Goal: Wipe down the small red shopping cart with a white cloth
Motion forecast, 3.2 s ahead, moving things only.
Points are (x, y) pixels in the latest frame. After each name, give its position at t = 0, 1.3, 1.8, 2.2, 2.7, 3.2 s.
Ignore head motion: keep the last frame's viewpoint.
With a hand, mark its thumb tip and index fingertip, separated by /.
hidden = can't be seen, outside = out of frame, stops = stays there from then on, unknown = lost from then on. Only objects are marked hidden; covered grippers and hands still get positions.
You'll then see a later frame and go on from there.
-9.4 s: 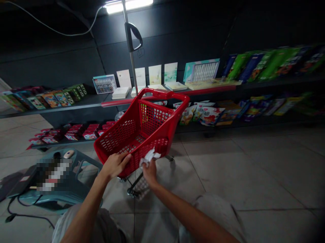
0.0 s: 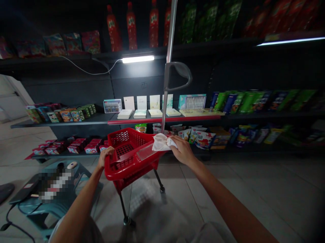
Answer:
small red shopping cart: (135, 157) (126, 155) (126, 156) (126, 156) (123, 155) (126, 154)
white cloth: (163, 142) (179, 123) (157, 137) (145, 144) (125, 154) (133, 154)
left hand: (112, 151)/(109, 157) (121, 155)/(123, 150) (111, 152)/(117, 148) (102, 149)/(109, 145) (85, 146)/(89, 141) (124, 155)/(122, 153)
right hand: (171, 144)/(166, 141) (188, 119)/(180, 118) unknown

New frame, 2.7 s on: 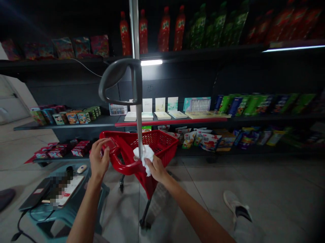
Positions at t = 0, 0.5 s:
left hand: (107, 147)/(110, 142) (141, 157)/(138, 155)
right hand: (146, 159)/(142, 159) (150, 155)/(149, 155)

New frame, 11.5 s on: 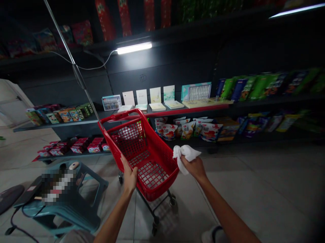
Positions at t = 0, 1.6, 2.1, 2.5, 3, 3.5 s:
small red shopping cart: (143, 155) (156, 167) (155, 167) (154, 164) stops
white cloth: (184, 155) (146, 139) (138, 154) (141, 153) (144, 153) hidden
left hand: (135, 168)/(122, 155) (135, 148)/(132, 141) (132, 148)/(131, 142) stops
right hand: (181, 157)/(179, 155) (145, 139)/(145, 136) (130, 147)/(131, 147) unknown

